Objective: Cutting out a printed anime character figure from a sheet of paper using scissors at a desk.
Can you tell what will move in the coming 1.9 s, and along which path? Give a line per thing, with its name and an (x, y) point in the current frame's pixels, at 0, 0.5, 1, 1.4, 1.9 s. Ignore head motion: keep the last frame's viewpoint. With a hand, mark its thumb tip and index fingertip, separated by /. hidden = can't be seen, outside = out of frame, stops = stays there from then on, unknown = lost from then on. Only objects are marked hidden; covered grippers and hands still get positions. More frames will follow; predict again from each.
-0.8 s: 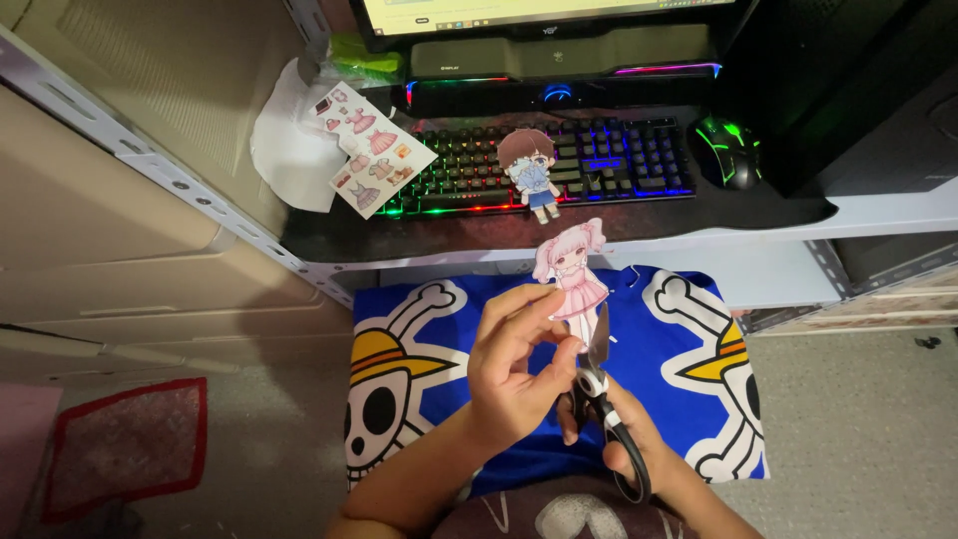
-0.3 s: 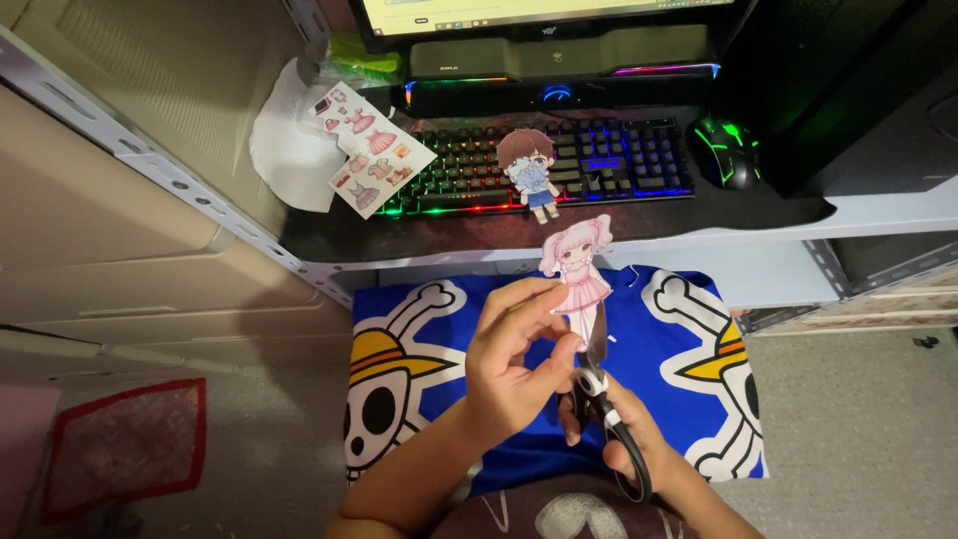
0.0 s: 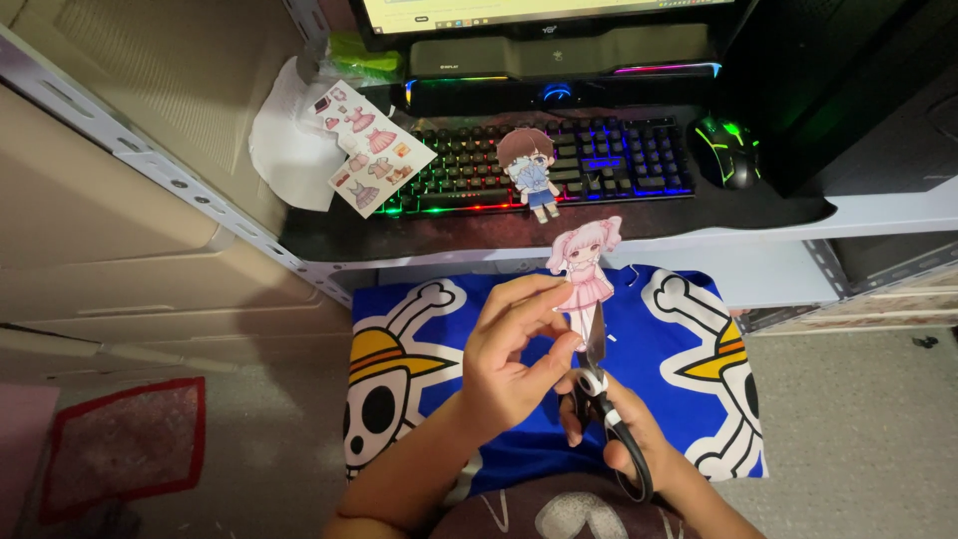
left hand: (573, 334)/(565, 291) (573, 339)/(573, 291) (568, 339)/(577, 289) (570, 338)/(581, 289) (570, 342)/(585, 292)

